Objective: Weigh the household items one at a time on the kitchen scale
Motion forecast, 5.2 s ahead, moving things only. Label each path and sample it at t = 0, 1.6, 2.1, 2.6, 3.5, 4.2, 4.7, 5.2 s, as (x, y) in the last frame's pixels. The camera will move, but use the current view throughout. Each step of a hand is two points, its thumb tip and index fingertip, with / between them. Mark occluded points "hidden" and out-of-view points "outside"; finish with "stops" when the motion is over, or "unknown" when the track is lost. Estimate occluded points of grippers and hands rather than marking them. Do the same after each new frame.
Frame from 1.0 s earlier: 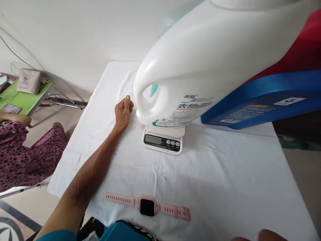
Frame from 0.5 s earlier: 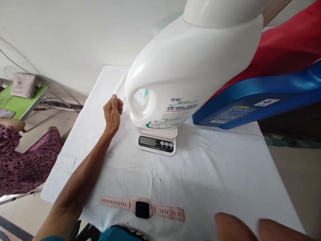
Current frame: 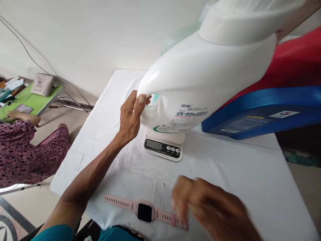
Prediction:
large white detergent bottle: (201, 77) outside outside outside outside stops
blue plastic bottle: (261, 112) (261, 112) (261, 112) (261, 112) (301, 101) (212, 85) (180, 97) (186, 95)
right hand: (175, 192)/(178, 211) (121, 174)/(122, 171) unknown

